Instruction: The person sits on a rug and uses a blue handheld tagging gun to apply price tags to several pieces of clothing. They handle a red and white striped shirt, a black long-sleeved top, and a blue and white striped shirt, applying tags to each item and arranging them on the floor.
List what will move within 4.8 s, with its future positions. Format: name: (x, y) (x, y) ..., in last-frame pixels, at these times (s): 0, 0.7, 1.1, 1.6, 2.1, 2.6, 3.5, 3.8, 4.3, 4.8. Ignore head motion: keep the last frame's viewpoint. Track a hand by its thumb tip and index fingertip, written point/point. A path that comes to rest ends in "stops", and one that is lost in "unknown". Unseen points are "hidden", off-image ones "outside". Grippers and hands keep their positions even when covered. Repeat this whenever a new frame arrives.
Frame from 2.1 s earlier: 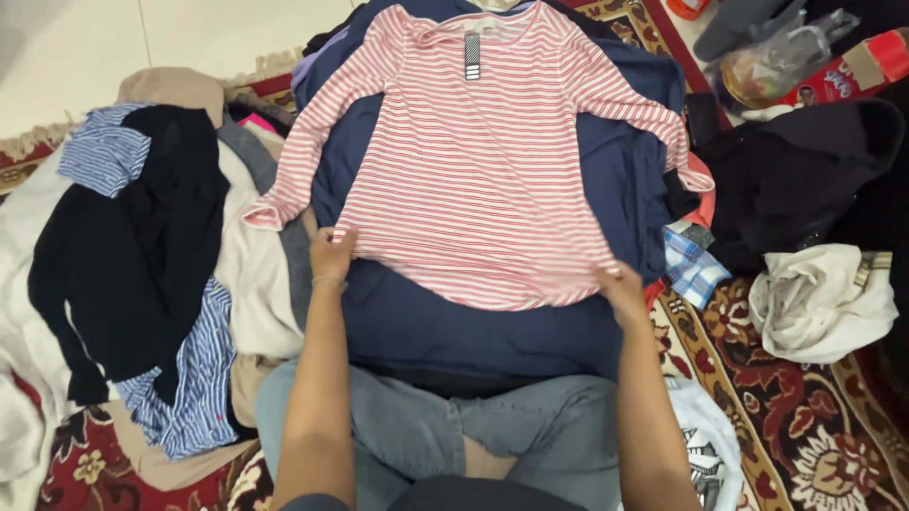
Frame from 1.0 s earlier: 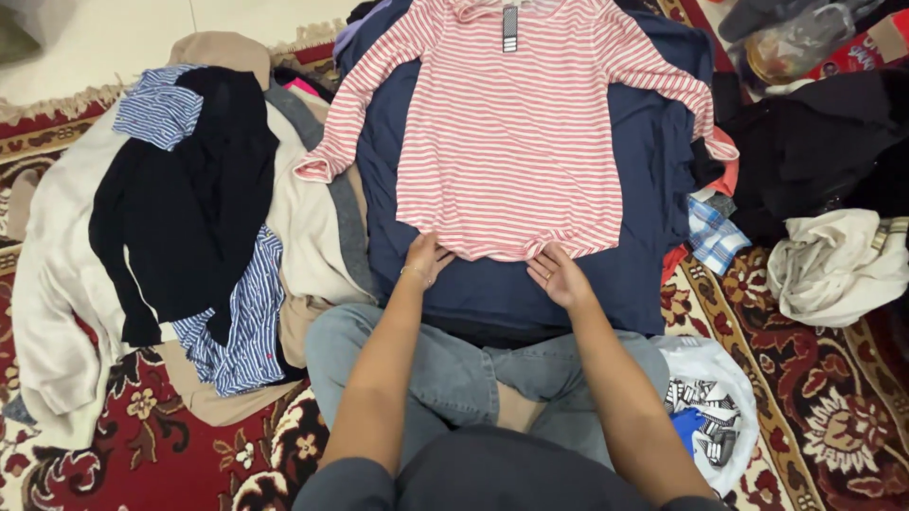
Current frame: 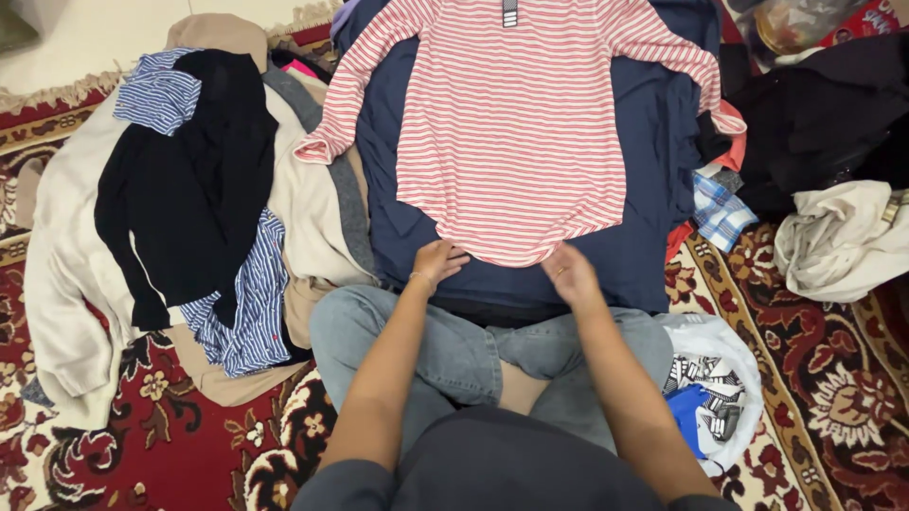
left hand: (450, 242)/(450, 241) (409, 214)/(405, 196) (375, 199)/(379, 187) (495, 229)/(490, 214) (413, 196)/(406, 180) (430, 170)/(403, 146) (441, 198)/(422, 169) (381, 210)/(356, 188) (282, 250)/(253, 249) (257, 242)/(239, 233)
right hand: (560, 237)/(558, 240) (589, 224)/(601, 214) (610, 231)/(625, 221) (526, 237)/(533, 219) (595, 223)/(611, 205) (575, 166)/(617, 148) (578, 197)/(600, 176) (543, 219)/(560, 189) (379, 229)/(369, 196) (314, 251)/(292, 228)

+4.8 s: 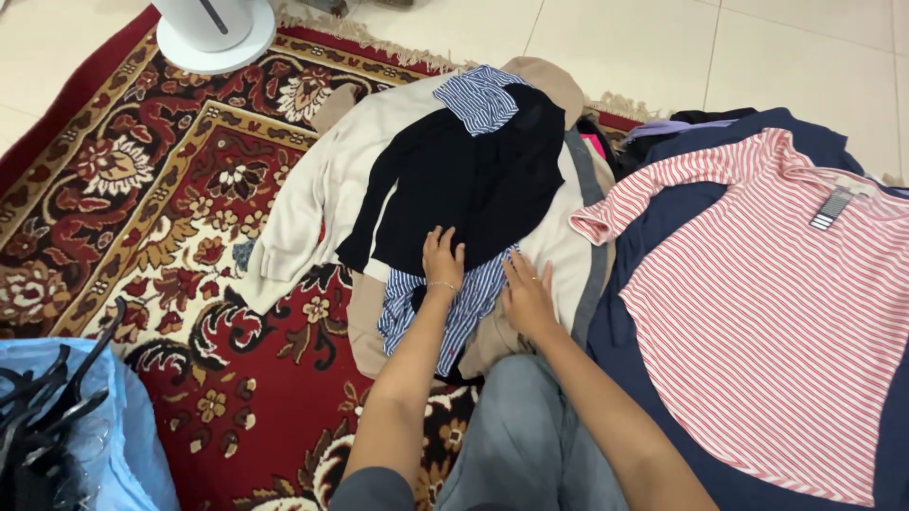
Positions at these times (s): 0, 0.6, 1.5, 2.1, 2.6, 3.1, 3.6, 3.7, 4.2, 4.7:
black long-sleeved top: (469, 177) (477, 189) (494, 244) (516, 272) (503, 275) (514, 264) (717, 272) (772, 285) (866, 423) (743, 407)
blue and white striped shirt: (457, 305) (457, 305) (455, 347) (473, 350) (510, 256) stops
left hand: (461, 246)/(453, 229) (426, 240)/(422, 236) (394, 262)/(398, 255) (438, 225)/(426, 215) (391, 194)/(390, 198) (401, 174)/(380, 158) (558, 127)/(587, 90) (618, 128)/(652, 91) (672, 273)/(680, 263) (561, 332)/(553, 318)
right hand: (506, 290)/(503, 260) (521, 256)/(513, 246) (608, 264)/(583, 272) (632, 299)/(623, 299) (633, 309)/(624, 319) (712, 241)/(689, 253) outside outside outside outside

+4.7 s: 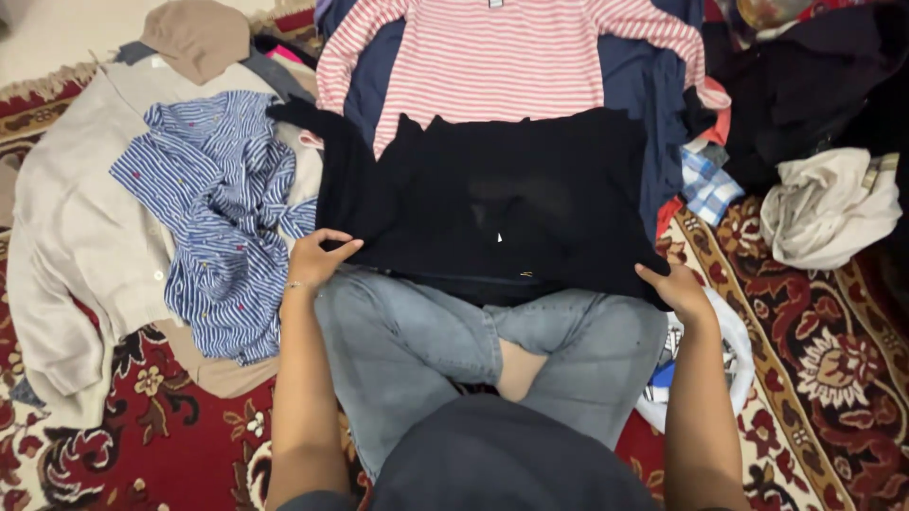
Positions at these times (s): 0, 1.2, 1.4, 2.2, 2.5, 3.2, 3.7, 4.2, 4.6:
black long-sleeved top: (497, 199) (476, 290) (474, 297) (474, 279) (475, 279) (475, 280) (477, 286) (494, 285) (492, 278)
left hand: (358, 248)/(347, 241) (298, 344)/(301, 357) (307, 314)/(302, 315) (450, 289)/(453, 268) (449, 289)/(452, 278) (457, 294)/(464, 289) (455, 288)/(462, 285) (467, 300)/(467, 286) (471, 280)/(469, 275)
right hand: (635, 265)/(646, 270) (625, 389)/(638, 375) (615, 371)/(631, 342) (476, 321)/(477, 308) (473, 315)/(477, 310) (474, 321)/(474, 313) (469, 326)/(473, 303) (576, 308)/(580, 299) (687, 403)/(713, 389)

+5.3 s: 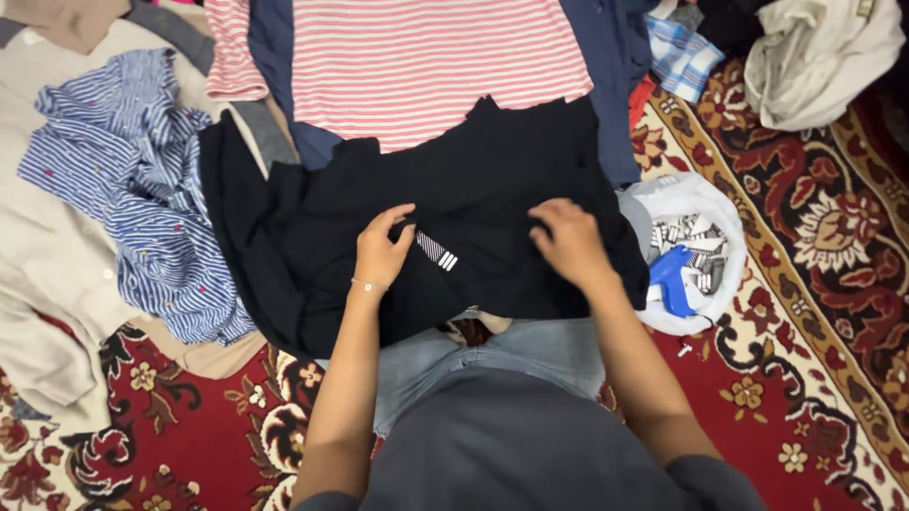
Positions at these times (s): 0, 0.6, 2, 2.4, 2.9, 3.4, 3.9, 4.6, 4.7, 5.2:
black long-sleeved top: (447, 220) (440, 229) (429, 214) (416, 178) (430, 139) (417, 60) (406, 3) stops
left hand: (410, 229)/(413, 207) (394, 238)/(390, 234) (318, 176)/(316, 170) (332, 137)/(307, 108) (354, 67)/(304, 33) outside outside outside outside outside
right hand: (538, 234)/(533, 218) (537, 214)/(530, 207) (534, 135)/(539, 125) (476, 131)/(515, 70) (465, 42)/outside outside outside outside outside outside

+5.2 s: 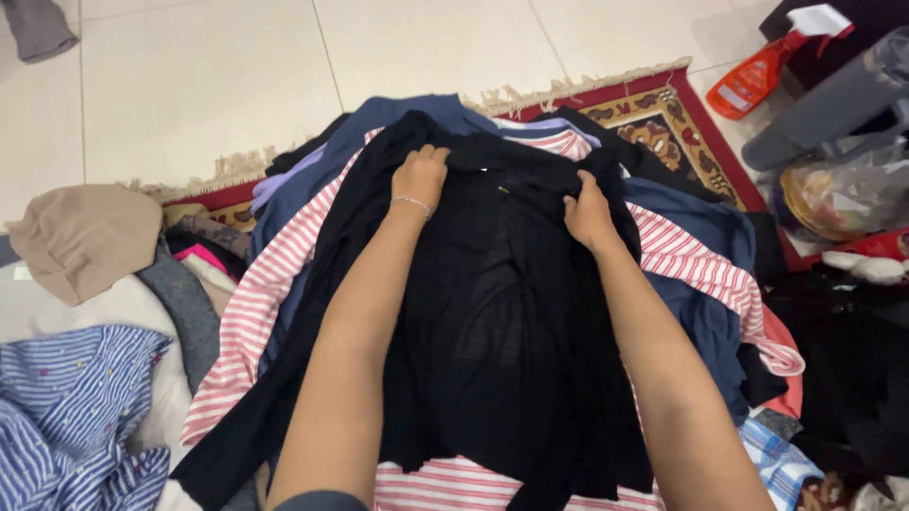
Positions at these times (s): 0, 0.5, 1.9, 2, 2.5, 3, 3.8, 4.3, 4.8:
black long-sleeved top: (497, 298) (500, 309) (478, 312) (481, 306) (490, 326) (500, 365) (493, 366) (491, 335) (492, 359)
left hand: (442, 166)/(445, 154) (476, 221)/(460, 187) (555, 499)/(535, 490) (546, 472)/(530, 471) (533, 480)/(529, 466) outside/(325, 501) (313, 442)/(323, 429) (403, 461)/(393, 471) outside
right hand: (570, 195)/(581, 169) (519, 232)/(539, 191) (589, 438)/(609, 442) (567, 447)/(603, 441) (771, 471)/(770, 472) outside/(669, 510) outside/(621, 504) (565, 507)/(580, 490) outside

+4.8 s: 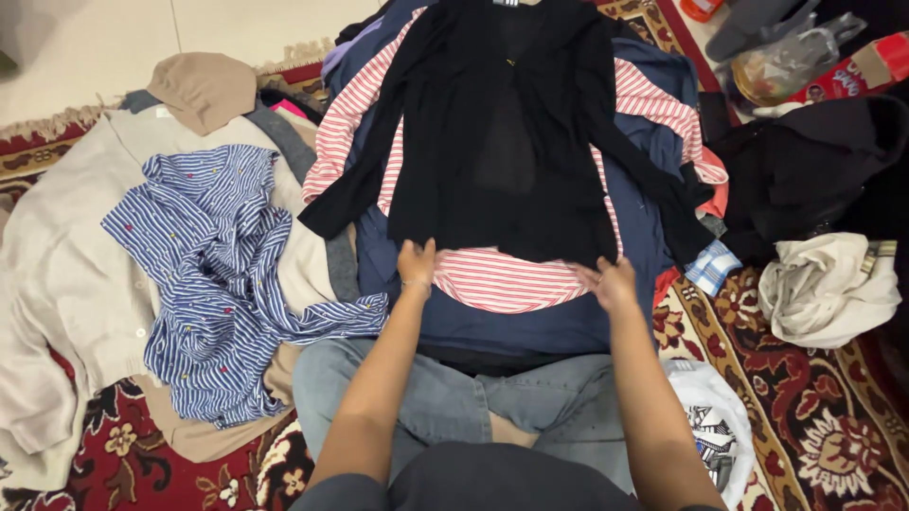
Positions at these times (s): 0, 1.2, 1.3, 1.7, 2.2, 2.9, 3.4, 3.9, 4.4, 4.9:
left hand: (432, 243)/(423, 249) (466, 227)/(459, 213) (496, 219)/(483, 208) (509, 221)/(509, 221) (524, 213)/(512, 216) (474, 237)/(465, 239) (409, 219)/(411, 211) (407, 210)/(411, 220) (430, 216)/(420, 214) (406, 200)/(403, 204)
right hand: (603, 258)/(611, 253) (587, 231)/(595, 223) (580, 232)/(596, 226) (578, 241)/(584, 241) (628, 260)/(630, 263) (615, 262)/(629, 263) (468, 239)/(465, 226) (458, 236)/(465, 237) (520, 221)/(528, 221) (517, 241)/(528, 239)

